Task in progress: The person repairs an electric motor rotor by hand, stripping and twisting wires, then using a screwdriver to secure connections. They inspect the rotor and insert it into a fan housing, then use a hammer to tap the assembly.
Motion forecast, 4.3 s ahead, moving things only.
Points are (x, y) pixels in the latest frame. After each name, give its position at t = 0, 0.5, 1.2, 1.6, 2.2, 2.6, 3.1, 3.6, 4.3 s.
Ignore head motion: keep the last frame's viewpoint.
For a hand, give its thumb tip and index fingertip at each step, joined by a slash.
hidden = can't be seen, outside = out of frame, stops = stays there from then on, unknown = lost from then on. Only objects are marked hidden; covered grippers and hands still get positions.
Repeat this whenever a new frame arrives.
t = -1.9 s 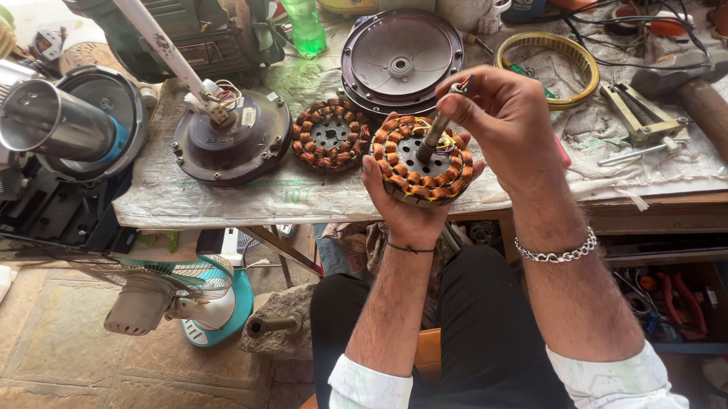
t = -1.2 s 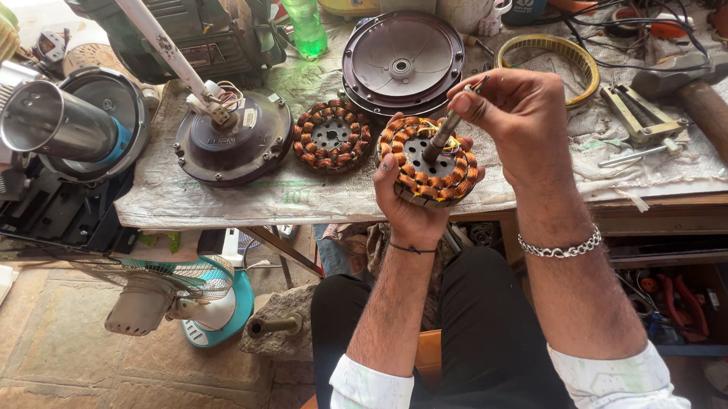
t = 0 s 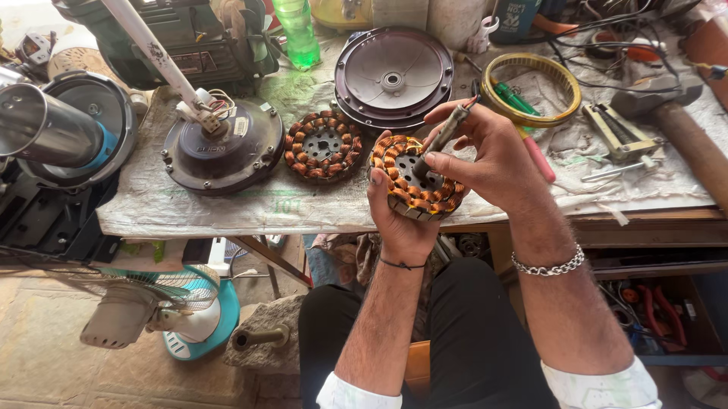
copper-wound motor rotor with steel shaft: (419, 175) (421, 174) (440, 157) (473, 152) (426, 158) (425, 163) (421, 189) (414, 221) (412, 232)
left hand: (374, 171)/(395, 136) (377, 174)/(392, 137) (366, 175)/(420, 126) (426, 157)/(441, 129) (386, 165)/(429, 135) (379, 180)/(421, 155) (359, 211)/(403, 181) (343, 246)/(429, 191) (337, 261)/(428, 207)
right hand: (427, 160)/(429, 120) (433, 161)/(443, 115) (448, 208)/(480, 115) (473, 188)/(529, 104) (404, 212)/(494, 111) (396, 214)/(476, 119) (481, 178)/(471, 148) (462, 227)/(455, 182) (459, 243)/(449, 199)

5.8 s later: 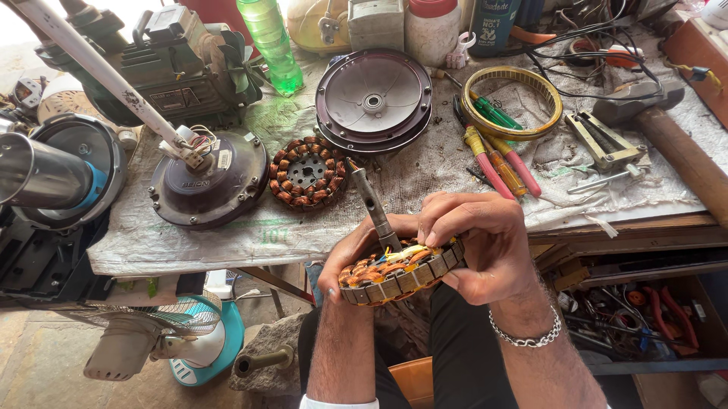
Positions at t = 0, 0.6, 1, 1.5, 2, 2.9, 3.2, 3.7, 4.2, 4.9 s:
copper-wound motor rotor with steel shaft: (399, 268) (400, 268) (410, 247) (432, 219) (441, 212) (429, 191) (425, 190) (430, 178) (422, 180) (419, 179)
left hand: (333, 297)/(414, 230) (331, 296)/(416, 229) (354, 283)/(434, 209) (410, 245)/(440, 187) (398, 266)/(433, 177) (413, 231)/(407, 167) (412, 225)/(404, 164) (427, 208)/(401, 155) (387, 180)/(413, 164) (384, 180)/(410, 169)
right hand: (451, 282)/(433, 243) (450, 279)/(437, 243) (462, 249)/(453, 205) (458, 242)/(451, 202) (499, 212)/(491, 172) (452, 226)/(455, 162) (477, 190)/(459, 158) (438, 187)/(466, 149) (472, 157)/(449, 156) (449, 161)/(448, 152)

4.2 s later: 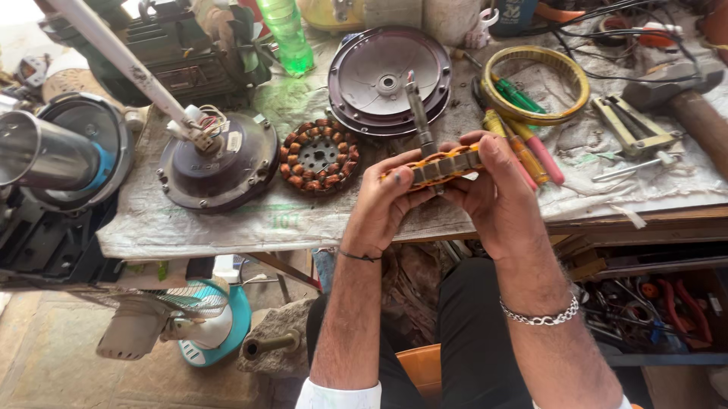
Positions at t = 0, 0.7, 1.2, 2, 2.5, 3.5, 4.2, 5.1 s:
right hand: (493, 143)/(468, 142) (468, 147)/(466, 138) (413, 207)/(469, 125) (410, 202)/(450, 156) (423, 187)/(470, 158) (440, 168)/(467, 156) (449, 168)/(467, 159) (407, 197)/(482, 152)

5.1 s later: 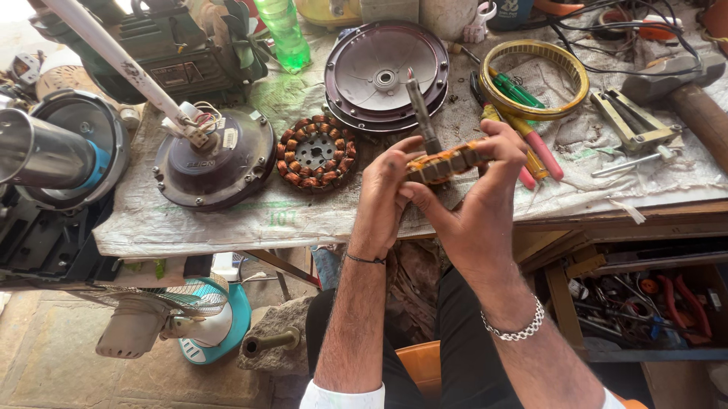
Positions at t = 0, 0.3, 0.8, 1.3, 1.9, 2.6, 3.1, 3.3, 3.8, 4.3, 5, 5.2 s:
copper-wound motor rotor with steel shaft: (441, 165) (455, 153) (450, 169) (442, 175) (438, 171) (440, 169) (439, 170) (452, 167) (456, 159) (446, 167) stops
left hand: (391, 159)/(418, 141) (386, 162)/(415, 136) (434, 211)/(432, 135) (442, 199)/(441, 160) (440, 184)/(435, 178) (443, 183)/(436, 176) (444, 189)/(439, 172) (446, 186)/(433, 149) (451, 188)/(433, 153) (437, 193)/(427, 158) stops
right hand: (404, 193)/(479, 148) (416, 171)/(502, 126) (483, 150)/(491, 131) (498, 131)/(482, 142) (500, 173)/(478, 138) (533, 139)/(494, 138) (495, 173)/(465, 154) (507, 151)/(495, 146) (507, 130)/(503, 135) (464, 170)/(446, 155) (467, 175)/(458, 155) (469, 172)/(456, 154)

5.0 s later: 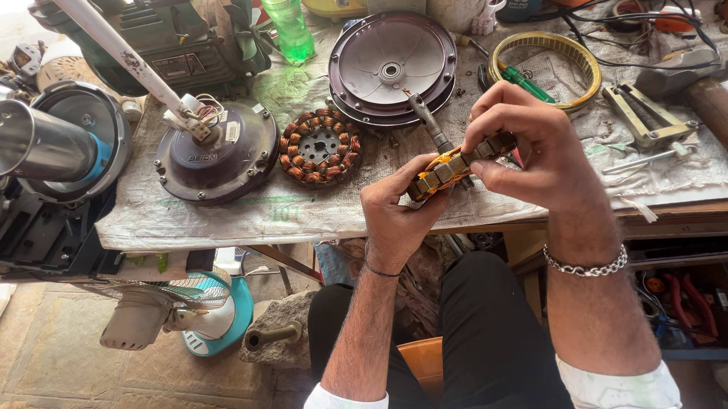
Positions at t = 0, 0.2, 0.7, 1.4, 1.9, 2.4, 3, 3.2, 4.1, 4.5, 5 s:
copper-wound motor rotor with steel shaft: (457, 165) (457, 163) (457, 161) (459, 162) (464, 152) (460, 152) (471, 137) (474, 134) (477, 143) (477, 151) (477, 145)
left hand: (447, 190)/(436, 152) (445, 190)/(434, 150) (444, 189)/(435, 151) (451, 184)/(436, 147) (450, 180)/(434, 150) (453, 177)/(432, 142) (453, 176)/(433, 139) (447, 172)/(431, 140) (461, 185)/(446, 148) stops
right hand: (479, 172)/(469, 151) (480, 169)/(468, 150) (476, 168)/(466, 145) (478, 162)/(469, 144) (491, 157)/(487, 127) (490, 155)/(489, 135) (523, 105)/(517, 97) (495, 131)/(492, 102) (552, 113)/(517, 86) (519, 119)/(506, 96) (511, 109)/(507, 90)

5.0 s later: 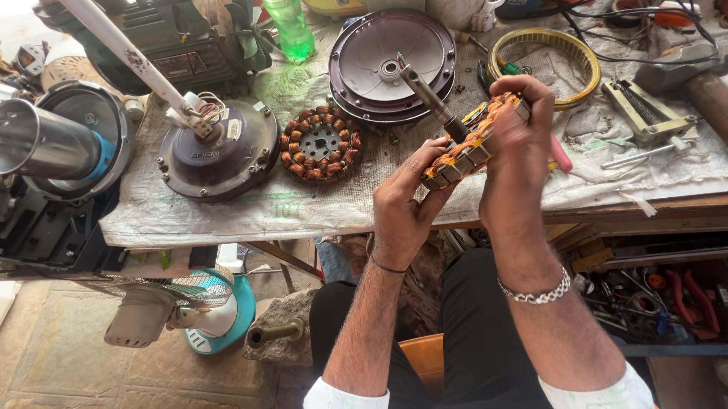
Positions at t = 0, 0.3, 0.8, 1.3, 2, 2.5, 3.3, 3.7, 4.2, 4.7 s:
copper-wound motor rotor with steel shaft: (473, 141) (471, 139) (470, 139) (461, 139) (497, 138) (518, 139) (533, 138) (526, 136) (518, 136) (516, 137)
round maroon fan housing cover: (391, 64) (391, 64) (391, 64) (391, 64) (391, 64) (391, 64) (394, 62) (397, 46) (426, 21) (478, 34)
left hand: (454, 182)/(441, 148) (454, 180)/(440, 147) (443, 177)/(434, 145) (441, 179)/(429, 144) (459, 196)/(437, 120) (496, 183)/(450, 101) (349, 62)/(323, 69) (349, 20)/(326, 12) (372, 37)/outside (405, 74)/(413, 19)
right hand: (506, 105)/(503, 86) (532, 88)/(501, 78) (419, 165)/(482, 102) (442, 166)/(475, 105) (459, 173)/(564, 104) (521, 181)/(570, 102) (531, 169)/(581, 103) (511, 165)/(577, 99) (494, 166)/(574, 96) (490, 168)/(571, 91)

